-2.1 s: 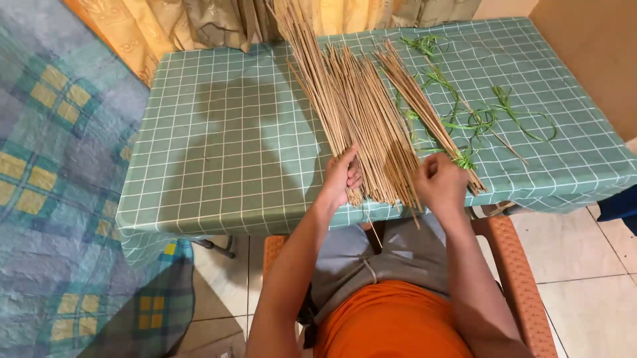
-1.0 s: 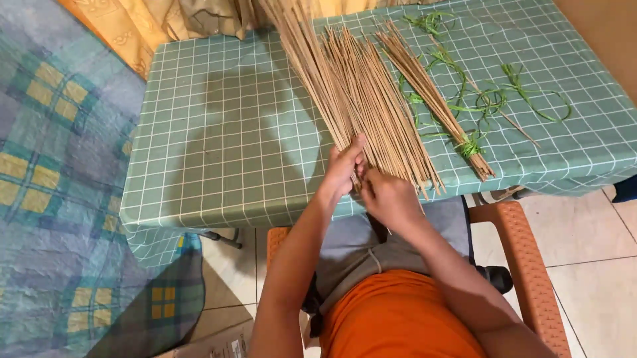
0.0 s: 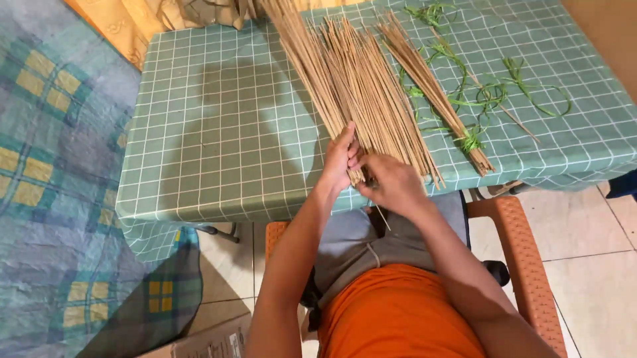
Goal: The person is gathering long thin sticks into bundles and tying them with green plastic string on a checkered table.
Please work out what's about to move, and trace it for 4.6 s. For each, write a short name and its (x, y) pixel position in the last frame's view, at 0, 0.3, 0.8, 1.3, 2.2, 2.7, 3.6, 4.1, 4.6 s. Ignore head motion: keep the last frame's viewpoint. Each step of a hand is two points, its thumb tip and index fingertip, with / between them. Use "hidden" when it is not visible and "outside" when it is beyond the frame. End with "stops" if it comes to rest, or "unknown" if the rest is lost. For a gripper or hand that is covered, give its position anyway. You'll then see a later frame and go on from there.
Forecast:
large untied bundle of thin sticks: (317, 85) (319, 80) (318, 75) (320, 78) (320, 77) (316, 76) (329, 76) (319, 76) (315, 78)
single thin stick: hidden hidden hidden hidden (399, 92) (357, 100) hidden hidden hidden
left hand: (351, 117)/(348, 143) (351, 118)/(351, 146) (351, 118)/(351, 146) (353, 118)/(354, 147) (352, 120)/(347, 146) (342, 119)/(352, 140) (370, 134)/(359, 146) (360, 124)/(361, 148) (352, 118)/(347, 147)
right hand: (359, 186)/(360, 164) (360, 190)/(361, 165) (403, 171)/(414, 168) (411, 160)/(416, 150) (422, 151)/(420, 123) (376, 163)/(374, 141) (362, 175)/(359, 158) (371, 163)/(367, 155) (406, 162)/(411, 162)

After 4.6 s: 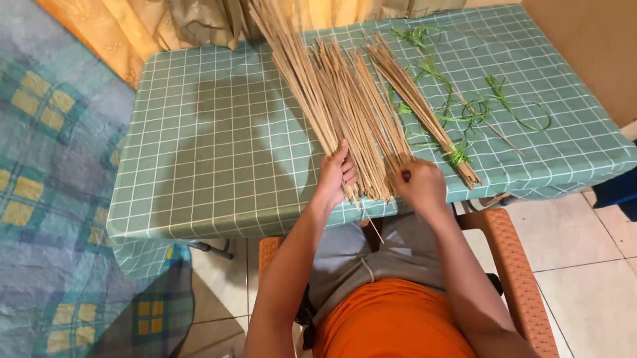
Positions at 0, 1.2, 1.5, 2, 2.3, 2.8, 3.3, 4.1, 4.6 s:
large untied bundle of thin sticks: (307, 95) (313, 96) (314, 95) (315, 96) (321, 94) (310, 95) (319, 93) stops
single thin stick: hidden (404, 89) (384, 102) hidden hidden hidden hidden hidden hidden
single thin stick: hidden hidden hidden hidden hidden hidden hidden (398, 88) (336, 99)
left hand: (343, 133)/(339, 161) (343, 135)/(342, 159) (336, 138)/(347, 157) (347, 144)/(348, 160) (363, 153)/(350, 155) (349, 137)/(349, 163) (341, 136)/(350, 166) (346, 137)/(353, 165) (332, 136)/(352, 163)
right hand: (397, 175)/(402, 175) (424, 153)/(422, 148) (398, 170)/(394, 173) (357, 186)/(350, 182) (359, 186)/(354, 179) (423, 160)/(427, 149) (418, 161)/(427, 163) (424, 151)/(425, 150) (366, 148)/(362, 132)

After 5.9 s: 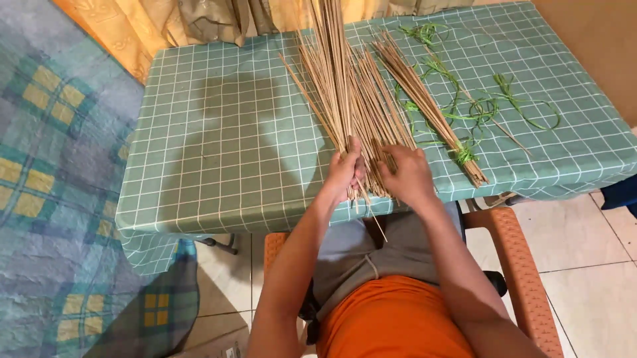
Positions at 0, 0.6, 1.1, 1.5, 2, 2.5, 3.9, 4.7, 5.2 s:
large untied bundle of thin sticks: (338, 89) (334, 89) (336, 90) (330, 90) (332, 91) (324, 93) (323, 87) (315, 88) (322, 91)
left hand: (356, 135)/(362, 165) (363, 139)/(361, 171) (364, 139)/(359, 151) (327, 132)/(355, 151) (366, 147)/(360, 153) (362, 135)/(355, 156) (357, 134)/(355, 156) (355, 133)/(353, 152) (354, 132)/(351, 157)
right hand: (380, 162)/(381, 149) (378, 168)/(387, 162) (383, 165)/(387, 168) (406, 145)/(406, 146) (355, 178)/(358, 179) (362, 192)/(384, 182) (356, 197)/(363, 179) (396, 159)/(406, 151) (409, 159)/(411, 161)

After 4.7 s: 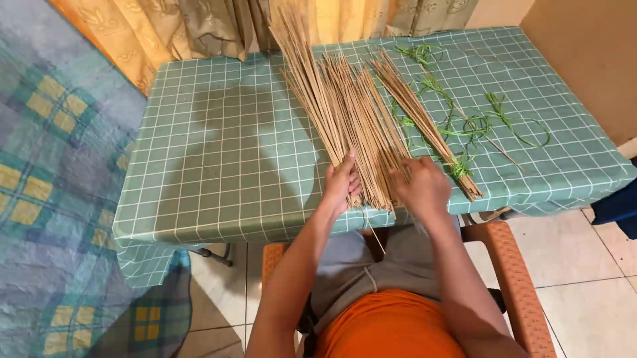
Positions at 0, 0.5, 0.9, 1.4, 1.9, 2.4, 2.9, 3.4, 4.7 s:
single thin stick: hidden hidden (397, 109) (335, 116) hidden hidden hidden hidden hidden
left hand: (354, 147)/(352, 166) (354, 146)/(351, 171) (351, 144)/(350, 170) (339, 149)/(354, 163) (368, 158)/(358, 161) (361, 157)/(355, 162) (353, 154)/(349, 160) (358, 159)/(348, 164) (351, 149)/(355, 165)
right hand: (393, 173)/(403, 165) (406, 173)/(408, 175) (419, 161)/(416, 161) (363, 182)/(363, 181) (357, 193)/(361, 188) (358, 204)/(374, 203) (357, 215)/(368, 206) (364, 192)/(367, 196) (397, 172)/(395, 179)

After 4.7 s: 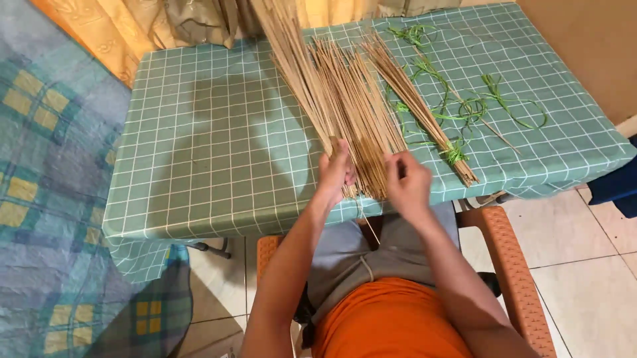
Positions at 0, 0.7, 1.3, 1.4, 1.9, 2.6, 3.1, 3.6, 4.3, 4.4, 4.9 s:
large untied bundle of thin sticks: (308, 92) (305, 96) (311, 96) (315, 95) (328, 79) (308, 82) (339, 77) (368, 85) (354, 81) (356, 79) (319, 84)
single thin stick: hidden (373, 104) (368, 93) (371, 89) hidden hidden hidden hidden hidden hidden hidden
left hand: (344, 137)/(349, 153) (357, 148)/(341, 153) (362, 145)/(341, 149) (362, 142)/(340, 145) (366, 119)/(348, 134) (387, 129)/(378, 148) (385, 172)/(372, 167) (400, 183)/(389, 174) (378, 163)/(354, 150) (378, 165)/(365, 145) (341, 140)/(352, 152)
right hand: (392, 159)/(390, 166) (363, 173)/(363, 172) (379, 157)/(382, 139) (382, 159)/(383, 141) (361, 170)/(357, 159) (399, 170)/(388, 158) (350, 139)/(388, 92) (355, 113)/(353, 103) (341, 93)/(344, 85) (338, 98)/(345, 83) (379, 169)/(390, 165)

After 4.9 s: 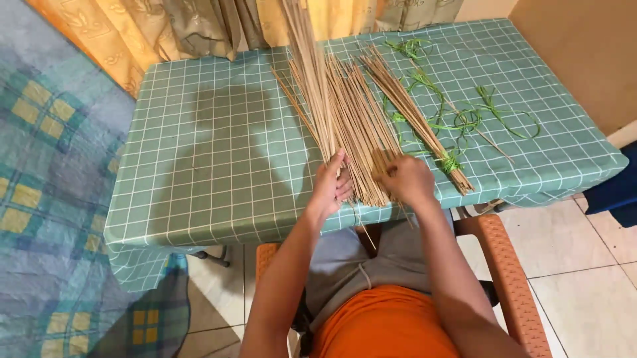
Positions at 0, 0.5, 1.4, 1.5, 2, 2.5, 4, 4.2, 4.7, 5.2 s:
large untied bundle of thin sticks: (317, 95) (315, 100) (337, 105) (336, 105) (311, 106) (322, 104) (276, 147) (284, 163) (291, 166) (287, 162)
green plastic string: (496, 112) (496, 112) (496, 112) (496, 112) (496, 112) (496, 112) (496, 112) (496, 112) (494, 111) (503, 68)
single thin stick: hidden (384, 110) (349, 100) (350, 98) hidden hidden hidden hidden hidden hidden
left hand: (339, 149)/(349, 161) (337, 147)/(348, 163) (353, 157)/(350, 173) (357, 158)/(348, 169) (341, 144)/(345, 169) (358, 154)/(351, 173) (337, 141)/(343, 147) (367, 163)/(372, 164) (345, 164)/(343, 166) (353, 160)/(348, 162)
right hand: (376, 178)/(387, 174) (402, 156)/(401, 156) (354, 184)/(355, 183) (358, 182)/(359, 185) (349, 216)/(362, 202) (349, 171)/(360, 148) (396, 185)/(401, 174) (398, 181)/(403, 176) (494, 111)/(491, 110) (512, 91)/(514, 84)

